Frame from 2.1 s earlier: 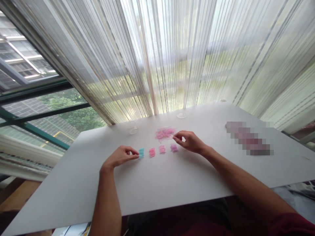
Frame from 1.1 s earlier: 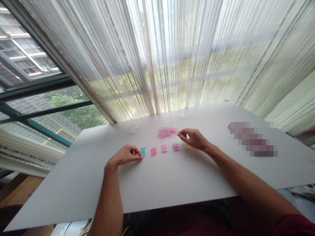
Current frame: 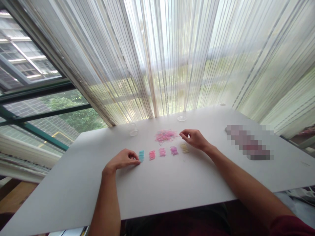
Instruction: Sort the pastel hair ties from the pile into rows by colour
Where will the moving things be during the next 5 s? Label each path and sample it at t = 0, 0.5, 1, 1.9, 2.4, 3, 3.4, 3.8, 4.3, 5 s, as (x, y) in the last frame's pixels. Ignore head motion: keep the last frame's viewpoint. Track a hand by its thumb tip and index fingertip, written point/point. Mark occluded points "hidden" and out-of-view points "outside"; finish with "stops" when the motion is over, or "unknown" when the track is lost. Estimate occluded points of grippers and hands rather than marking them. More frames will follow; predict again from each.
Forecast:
teal hair tie: hidden hidden (161, 144) (167, 146) (167, 148) (167, 147) (141, 148) (139, 149) (139, 157) (140, 158)
left hand: (141, 163)/(138, 163) (147, 142)/(147, 145) (161, 145)/(158, 146) (166, 148)/(166, 146) (165, 150)/(166, 149) (165, 149)/(166, 149) (141, 148)/(139, 147) (140, 149)/(138, 149) (139, 158)/(138, 157) (139, 160)/(138, 159)
right hand: (181, 135)/(180, 137) (182, 134)/(180, 135) (180, 135)/(179, 136) (170, 147)/(169, 148) (170, 150)/(169, 149) (171, 149)/(170, 150) (176, 140)/(175, 142) (176, 141)/(175, 143) (175, 143)/(174, 145) (177, 139)/(176, 141)

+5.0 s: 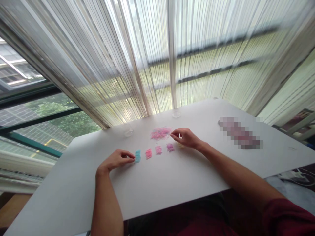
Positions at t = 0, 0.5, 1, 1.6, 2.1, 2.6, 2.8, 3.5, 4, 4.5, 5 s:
left hand: (136, 160)/(135, 159) (149, 140)/(149, 139) (153, 137)/(151, 139) (169, 137)/(170, 135) (166, 137)/(166, 138) (167, 135)/(168, 133) (168, 135)/(168, 135) (168, 135)/(168, 135) (167, 136)/(168, 134) (167, 133)/(166, 134) (164, 130)/(163, 130)
right hand: (172, 136)/(171, 138) (176, 130)/(175, 131) (174, 134)/(173, 135) (175, 133)/(174, 134) (172, 135)/(172, 136) (171, 135)/(171, 137) (171, 136)/(171, 137) (170, 133)/(170, 134) (175, 129)/(175, 131) stops

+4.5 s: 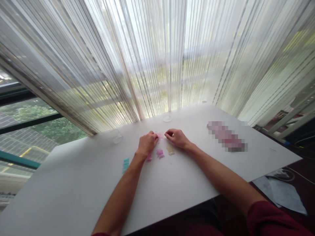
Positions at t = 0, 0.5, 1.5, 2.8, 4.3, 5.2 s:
teal hair tie: (158, 137) (155, 134) (154, 151) (124, 168) (125, 170) (126, 170)
left hand: (158, 139)/(157, 139) (154, 135)/(154, 135) (152, 153)/(152, 151) (123, 169)/(123, 168) (125, 172)/(125, 170) (122, 156)/(123, 158)
right hand: (166, 135)/(165, 137) (165, 135)/(165, 137) (156, 152)/(156, 153) (169, 139)/(168, 140) (167, 139)/(167, 140) (167, 133)/(167, 134)

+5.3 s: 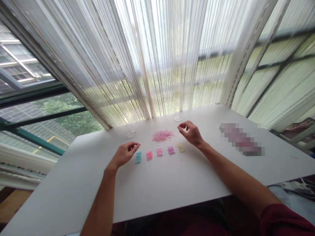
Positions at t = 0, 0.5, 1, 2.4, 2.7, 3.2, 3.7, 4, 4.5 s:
pale yellow hair tie: hidden hidden (154, 132) (154, 132) (159, 140) (162, 153) (163, 150) stops
left hand: (140, 146)/(140, 147) (151, 132)/(154, 131) (152, 132)/(153, 133) (152, 133)/(153, 133) (158, 139)/(158, 139) (160, 153)/(160, 152) stops
right hand: (179, 128)/(179, 129) (177, 130)/(176, 131) (177, 131)/(176, 132) (177, 132)/(176, 133) (173, 135)/(172, 136) (166, 150)/(166, 151) stops

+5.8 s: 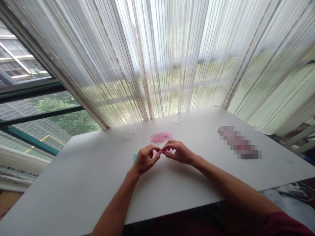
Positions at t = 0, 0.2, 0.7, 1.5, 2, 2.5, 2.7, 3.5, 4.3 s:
pale yellow hair tie: (161, 151) (161, 150) (161, 151) (161, 151) (151, 148) (133, 154) (138, 154) (175, 146) (180, 154)
left hand: (160, 152)/(161, 152) (161, 152)/(161, 151) (160, 152)/(160, 153) (159, 153)/(158, 154) (150, 148)/(150, 150) (132, 156)/(134, 157) (137, 156)/(139, 156) (174, 148)/(174, 148) (177, 155)/(177, 156)
right hand: (163, 153)/(163, 153) (164, 152)/(163, 152) (163, 153)/(163, 153) (164, 152)/(164, 153) (164, 151)/(165, 152) (171, 141)/(170, 143) (173, 139)/(172, 141) (178, 146)/(177, 146) (186, 155)/(185, 155)

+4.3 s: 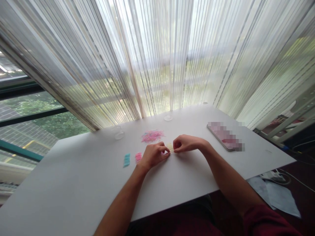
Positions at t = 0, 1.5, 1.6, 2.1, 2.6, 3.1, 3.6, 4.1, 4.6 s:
left hand: (168, 153)/(169, 154) (148, 131)/(151, 128) (149, 131)/(152, 129) (147, 131)/(149, 132) (146, 137)/(147, 136) (145, 138)/(146, 137) (146, 137)/(148, 135) (146, 137)/(147, 137) (145, 133)/(145, 134)
right hand: (177, 152)/(176, 153) (170, 134)/(168, 134) (170, 133)/(168, 134) (166, 136)/(165, 136) stops

